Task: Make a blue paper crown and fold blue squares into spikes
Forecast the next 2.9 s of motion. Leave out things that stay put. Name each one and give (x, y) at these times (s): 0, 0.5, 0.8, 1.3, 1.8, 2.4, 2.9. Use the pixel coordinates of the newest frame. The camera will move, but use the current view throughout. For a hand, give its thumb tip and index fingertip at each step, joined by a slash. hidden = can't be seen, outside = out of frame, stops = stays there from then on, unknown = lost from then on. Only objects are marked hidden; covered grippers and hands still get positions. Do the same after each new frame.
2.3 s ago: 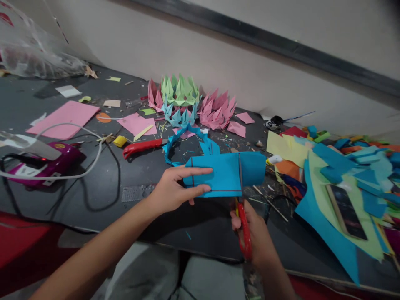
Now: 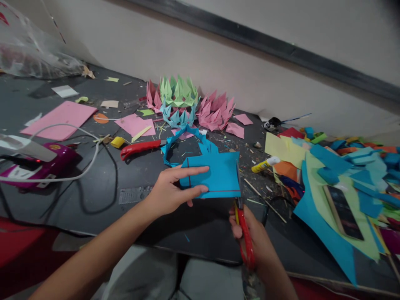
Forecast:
blue paper with drawn square: (212, 176) (214, 180) (213, 180) (213, 183) (213, 209) (211, 196) (211, 196)
red and yellow handled scissors: hidden hidden (241, 212) (265, 195) (256, 191) (248, 192) (254, 189)
left hand: (205, 189)/(207, 171) (207, 194)/(210, 174) (207, 193)/(211, 174) (209, 192)/(213, 179) (203, 213)/(212, 210) (204, 188)/(208, 186) (208, 201)/(216, 192)

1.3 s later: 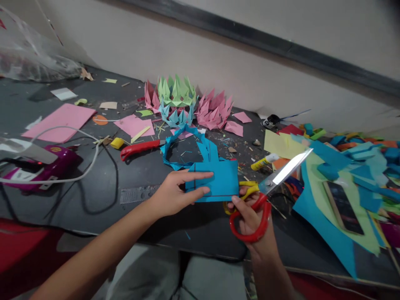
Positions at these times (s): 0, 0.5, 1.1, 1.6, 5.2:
blue paper with drawn square: (212, 181) (213, 206) (210, 194) (211, 194) (208, 177)
red and yellow handled scissors: (264, 192) (255, 188) (246, 189) (253, 187) (237, 217)
left hand: (208, 190)/(212, 177) (203, 211)/(212, 208) (203, 187)/(208, 184) (207, 199)/(215, 190) (207, 186)/(209, 169)
right hand: (232, 196)/(239, 195) (230, 191)/(236, 190) (222, 200)/(230, 196) (228, 192)/(233, 189) (233, 209)/(226, 220)

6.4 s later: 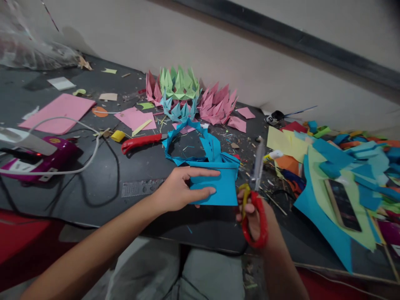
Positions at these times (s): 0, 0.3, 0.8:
blue paper with drawn square: (212, 183) (214, 201) (214, 191)
red and yellow handled scissors: (254, 194) (259, 176) (252, 194)
left hand: (215, 192)/(219, 177) (215, 209)/(225, 195) (210, 183)/(214, 182)
right hand: (239, 195)/(242, 196) (232, 189)/(240, 183) (224, 204)/(233, 200)

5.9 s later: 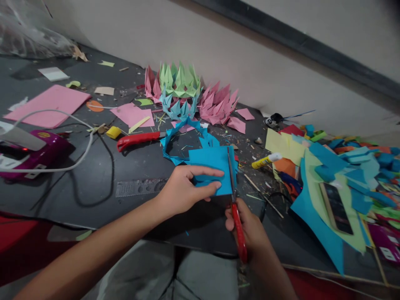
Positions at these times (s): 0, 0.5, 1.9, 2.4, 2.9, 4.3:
blue paper with drawn square: (211, 171) (213, 176) (211, 173) (213, 176) (210, 179) (187, 168)
red and yellow handled scissors: (236, 208) (235, 209) (237, 214) (237, 215) (248, 198) (247, 191)
left hand: (221, 185)/(222, 177) (222, 190)/(225, 182) (219, 189)/(223, 180) (221, 192)/(225, 185) (216, 193)/(218, 187) (179, 172)/(188, 155)
right hand: (225, 220)/(226, 216) (227, 217)/(224, 215) (230, 200)/(223, 215) (223, 205)/(219, 213) (238, 204)/(237, 200) (248, 190)/(253, 184)

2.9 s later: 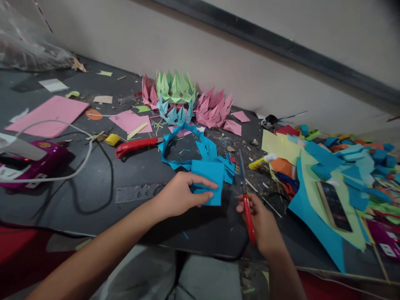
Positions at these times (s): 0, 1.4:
blue paper with drawn square: (208, 182) (185, 172)
left hand: (213, 195)/(216, 190) (177, 176)/(186, 159)
right hand: (236, 206)/(236, 201) (245, 192)/(251, 185)

